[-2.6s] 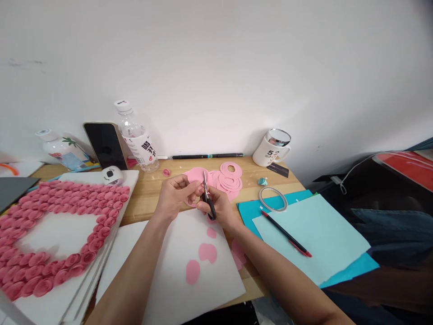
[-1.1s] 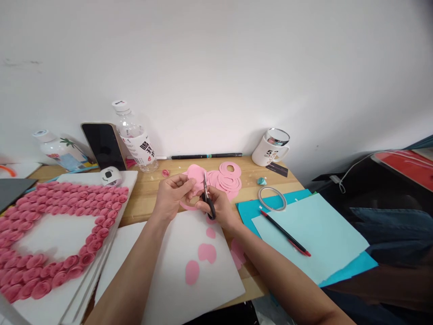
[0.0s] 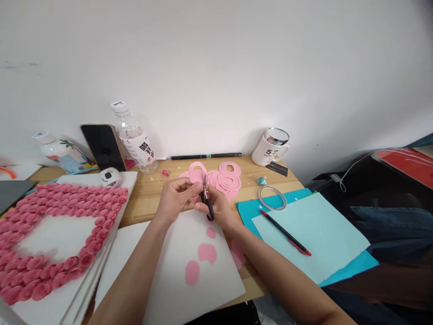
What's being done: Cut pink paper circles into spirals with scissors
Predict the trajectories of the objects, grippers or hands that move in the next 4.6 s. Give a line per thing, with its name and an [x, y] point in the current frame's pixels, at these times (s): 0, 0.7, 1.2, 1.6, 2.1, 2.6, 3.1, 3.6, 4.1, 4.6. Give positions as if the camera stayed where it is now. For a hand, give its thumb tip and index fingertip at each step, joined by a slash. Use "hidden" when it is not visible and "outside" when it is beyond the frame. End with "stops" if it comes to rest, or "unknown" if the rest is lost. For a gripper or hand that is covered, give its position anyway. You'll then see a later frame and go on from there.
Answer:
black-handled scissors: [207, 199] [207, 198] [206, 198] [208, 198] [207, 198] [208, 197] [215, 192] [226, 183] [221, 185] [225, 185]
pink paper spiral: [196, 176] [196, 176] [197, 176] [199, 177] [198, 180] [200, 180] [197, 182] [189, 181] [189, 179] [190, 160]
left hand: [202, 185]/[195, 196] [198, 182]/[196, 188] [196, 179]/[195, 185] [198, 183]/[196, 188] [196, 179]/[193, 185] [199, 185]/[195, 189] [200, 185]/[196, 191] [192, 184]/[189, 186] [193, 194]/[193, 193] [193, 185]/[191, 162]
right hand: [193, 209]/[201, 198] [194, 206]/[200, 200] [193, 206]/[198, 200] [194, 207]/[201, 197] [194, 205]/[199, 199] [194, 206]/[200, 200] [201, 194]/[208, 196] [215, 181]/[221, 178] [208, 185]/[216, 178] [214, 181]/[221, 175]

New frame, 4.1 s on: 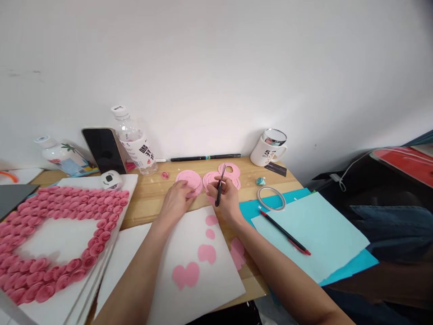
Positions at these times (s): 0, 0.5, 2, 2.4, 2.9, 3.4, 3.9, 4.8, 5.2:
black-handled scissors: [221, 186] [224, 186] [225, 187] [221, 188] [218, 189] [205, 201] [206, 200] stops
pink paper spiral: [188, 181] [189, 162] [219, 181] stops
pink paper circle: [192, 186] [192, 186] [188, 186] [191, 171] [194, 173] [184, 171] [188, 172] stops
left hand: [193, 195]/[193, 195] [193, 187]/[190, 164] [190, 192]/[192, 199] [181, 175]/[182, 176] [197, 182]/[195, 187] [195, 182]/[190, 193] [197, 184]/[192, 193] stops
right hand: [208, 186]/[215, 180] [213, 183]/[220, 176] [216, 180]/[219, 179] [209, 185]/[213, 181] [203, 190]/[208, 184] [192, 210]/[193, 194] [192, 209]/[196, 197] [194, 206]/[201, 191] [194, 204]/[201, 197]

